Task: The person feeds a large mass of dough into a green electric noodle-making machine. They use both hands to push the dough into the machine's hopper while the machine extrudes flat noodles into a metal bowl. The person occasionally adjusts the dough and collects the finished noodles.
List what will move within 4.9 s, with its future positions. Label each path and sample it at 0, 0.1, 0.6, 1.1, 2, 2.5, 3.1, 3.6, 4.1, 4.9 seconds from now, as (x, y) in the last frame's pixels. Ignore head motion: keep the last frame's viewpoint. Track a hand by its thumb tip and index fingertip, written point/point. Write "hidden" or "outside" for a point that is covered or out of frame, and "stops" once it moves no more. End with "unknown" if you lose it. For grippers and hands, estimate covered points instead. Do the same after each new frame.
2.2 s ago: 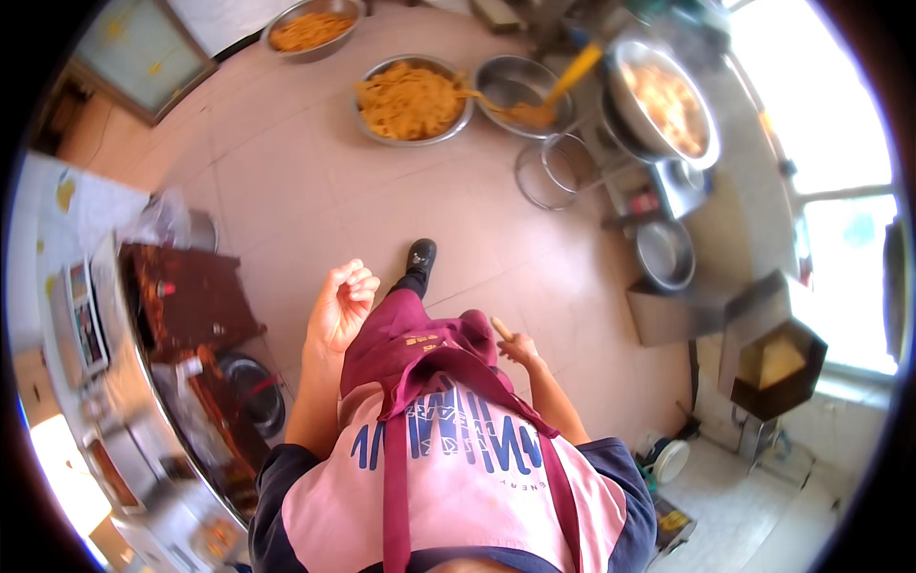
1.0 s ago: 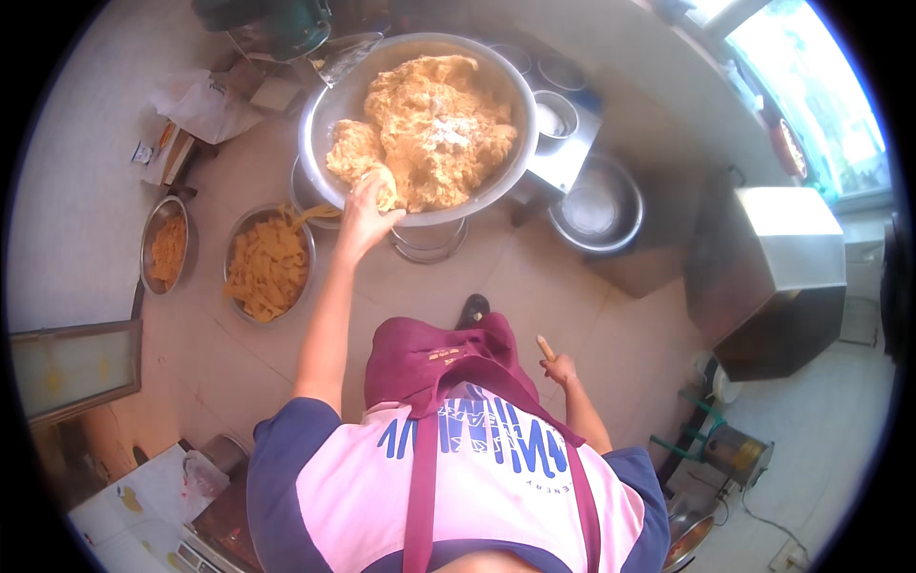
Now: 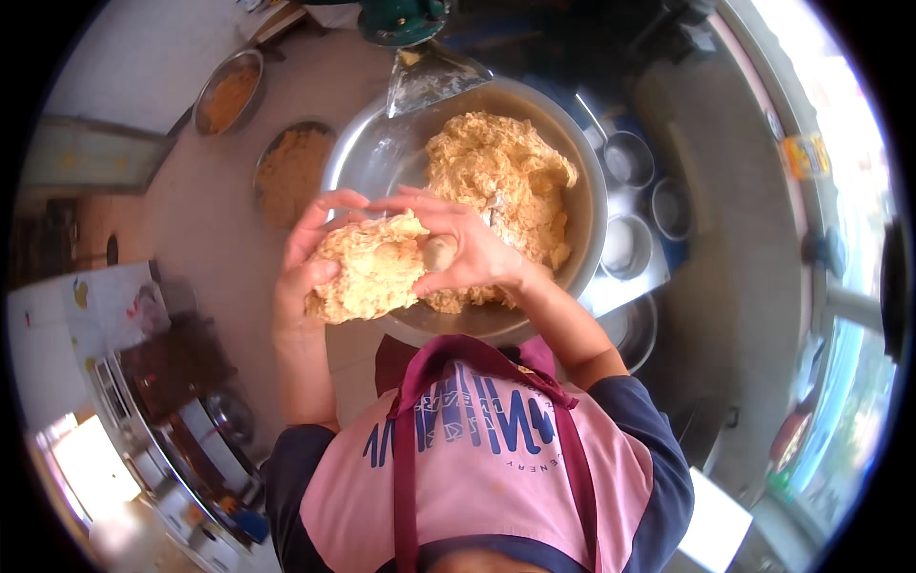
wooden pusher stick: (439, 252) (461, 273) (480, 134) (500, 219) (455, 104) (434, 59) (439, 47) (430, 52) (415, 56) (450, 69)
large mass of yellow dough: (501, 193) (501, 193) (482, 231) (481, 207) (479, 217) stops
lump of yellow dough: (368, 266) (391, 275) (479, 388) (418, 85) (407, 56) (404, 61) (415, 53) (408, 58) (401, 66) hidden
left hand: (329, 261)/(360, 193) (342, 291)/(365, 198) (429, 363)/(435, 317) (433, 116)/(405, 65) (408, 291)/(406, 287) (422, 292)/(420, 299) (426, 287)/(422, 298) (424, 291)/(421, 298) (423, 291)/(420, 299) (435, 282)/(418, 284)
right hand: (411, 297)/(408, 252) (445, 302)/(444, 259) (480, 163)/(477, 135) (491, 230)/(496, 214) (417, 82)/(419, 77) (436, 68)/(445, 65) (442, 57)/(447, 57) (435, 62)/(437, 59) (421, 65)/(430, 64) (459, 79)/(478, 72)

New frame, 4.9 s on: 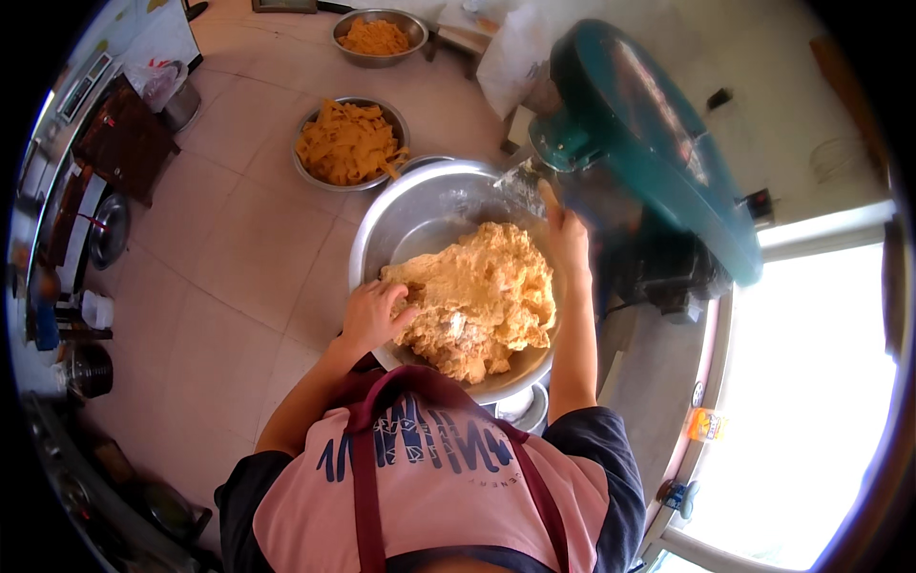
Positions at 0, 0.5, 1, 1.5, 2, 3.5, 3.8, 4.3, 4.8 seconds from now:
wooden pusher stick: (550, 199) (519, 300) (473, 240) (510, 304) (561, 229) (543, 179) (547, 177) (538, 173) (525, 205)
lump of yellow dough: hidden hidden (408, 316) (508, 212) (544, 170) (524, 161) (528, 165) hidden hidden
left hand: (414, 307)/(402, 297) (465, 308)/(481, 261) (412, 329)/(405, 312) (520, 206)/(514, 187) (488, 241)/(485, 236) (393, 297)/(389, 299) stops
right hand: (550, 210)/(559, 216) (497, 306)/(517, 293) (473, 263)/(479, 266) (498, 302)/(503, 312) (565, 244)/(567, 243) (540, 179)/(547, 191) (538, 183)/(546, 187) (535, 173)/(546, 179) (544, 175)/(555, 190)

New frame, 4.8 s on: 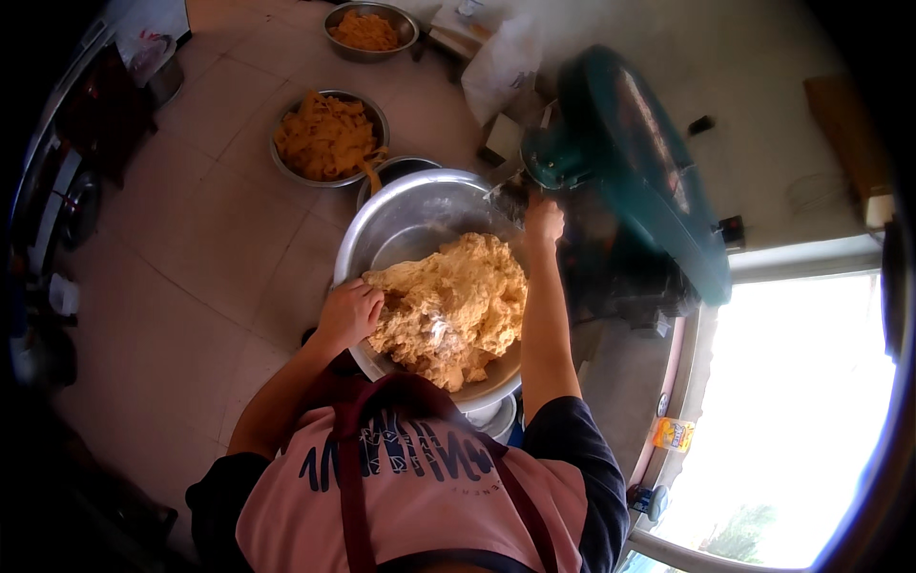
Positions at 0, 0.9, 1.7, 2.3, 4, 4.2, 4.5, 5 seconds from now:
wooden pusher stick: (511, 220) (481, 282) (480, 294) (544, 333) hidden hidden hidden hidden
large mass of yellow dough: (451, 308) (447, 306) (471, 312) (460, 311) stops
lump of yellow dough: hidden (464, 310) (436, 279) hidden (522, 191) stops
left hand: (381, 304)/(378, 304) (466, 331)/(460, 295) (449, 274)/(433, 270) (436, 334)/(438, 295) (422, 256)/(418, 257) (397, 290)/(390, 288) (397, 299)/(391, 297) (396, 299)/(393, 298)
right hand: (531, 191)/(539, 207) (489, 295)/(494, 294) (433, 310)/(448, 296) (507, 328)/(514, 340) (526, 211)/(528, 211) (535, 206)/(536, 213) (534, 203)/(535, 206) (528, 186)/(536, 196)

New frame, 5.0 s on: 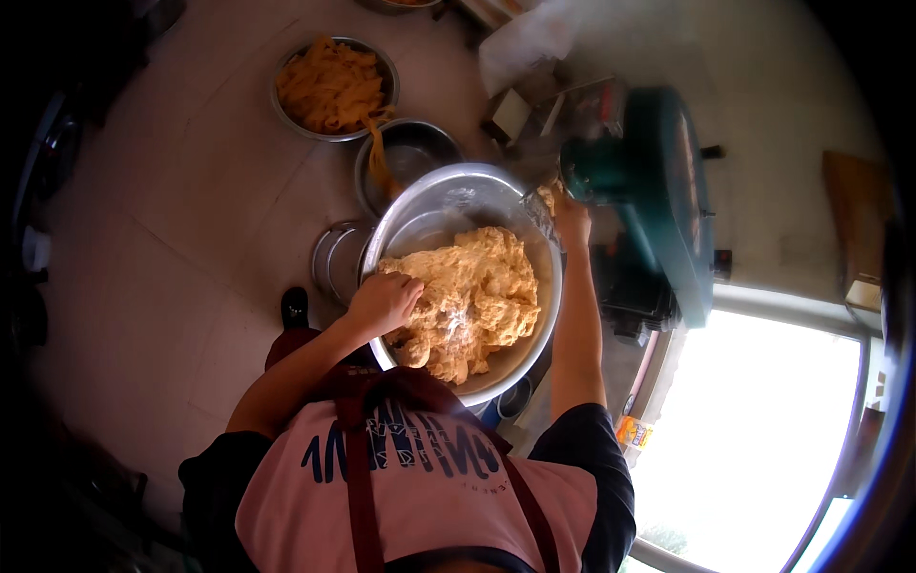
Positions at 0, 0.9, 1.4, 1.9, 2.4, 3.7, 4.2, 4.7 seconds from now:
wooden pusher stick: hidden hidden (563, 186) (572, 212) (580, 239) (557, 362) (537, 294) (594, 255)
left hand: (417, 293)/(413, 291) (414, 303)/(411, 301) (415, 307)/(415, 302) (419, 313)/(417, 305) (430, 312)/(427, 307) (465, 356)/(483, 299) (475, 322)/(471, 299) (460, 363)/(473, 335)
right hand: (553, 189)/(556, 197) (554, 203)/(561, 201) (556, 198)/(562, 197) (557, 196)/(565, 204) (567, 252)/(581, 250) (503, 346)/(523, 354) (495, 287)/(508, 291) (567, 242)/(569, 240)

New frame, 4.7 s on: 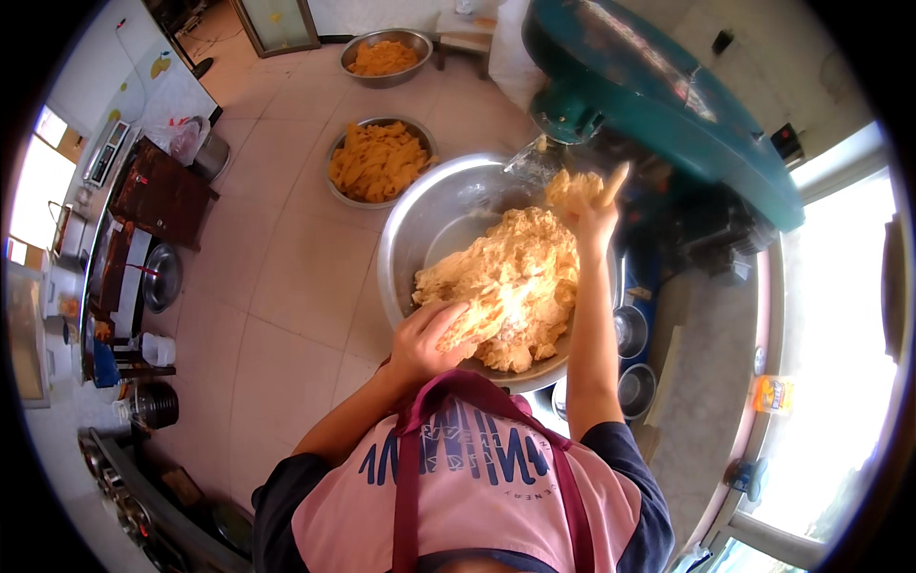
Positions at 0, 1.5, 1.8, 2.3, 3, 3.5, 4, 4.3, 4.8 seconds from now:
wooden pusher stick: (613, 186) hidden hidden (555, 158) (553, 155) (553, 154) (569, 278) (563, 285) (555, 247)
lump of yellow dough: (572, 192) (549, 152) (545, 148) (541, 149) (546, 144) hidden hidden hidden hidden
lump of yellow dough: (458, 328) (420, 262) (420, 262) (420, 262) (420, 262) (420, 262) (428, 259) (462, 268) (505, 282)
left hand: (473, 333)/(466, 297) (438, 304)/(437, 302) (438, 303)/(436, 303) (435, 299)/(434, 299) (436, 299)/(434, 299) (435, 300)/(434, 291) (433, 274)/(431, 241) (455, 260)/(450, 233) (513, 301)/(497, 264)
right hand: (572, 185)/(581, 184) (555, 173)/(555, 175) (553, 164)/(555, 167) (552, 163)/(552, 165) (554, 162)/(555, 163) (552, 161)/(559, 161) (556, 292)/(563, 299) (529, 300)/(538, 293) (521, 259)/(532, 261)

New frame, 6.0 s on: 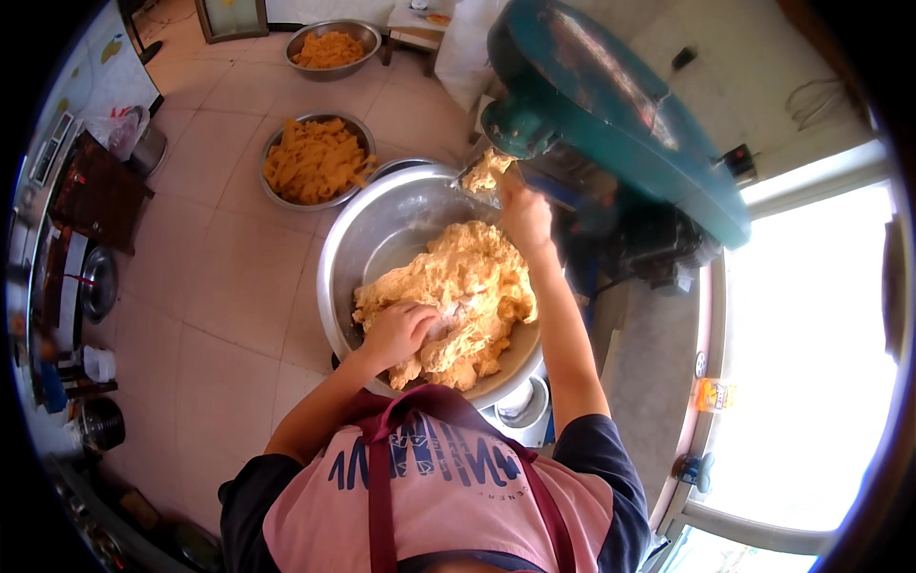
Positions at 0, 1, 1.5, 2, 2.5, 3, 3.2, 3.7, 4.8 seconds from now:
wooden pusher stick: (512, 178) (502, 175) (500, 172) (498, 178) (517, 176) (500, 169) (514, 169) (514, 185) (511, 284)
lump of yellow dough: (485, 172) (500, 158) (493, 160) (490, 160) (502, 162) (499, 156) stops
left hand: (435, 324)/(435, 317) (384, 322)/(382, 319) (384, 320)/(380, 321) (377, 324)/(380, 320) (382, 317)/(377, 316) (388, 320)/(373, 323) (384, 316)/(370, 320) (385, 319)/(372, 315) (458, 289)/(443, 291)
right hand: (505, 192)/(506, 179) (504, 182)/(498, 175) (501, 177)/(499, 169) (504, 181)/(501, 173) (509, 182)/(508, 182) (497, 179)/(495, 170) (508, 173)/(507, 165) (514, 203)/(522, 203) (462, 288)/(478, 295)

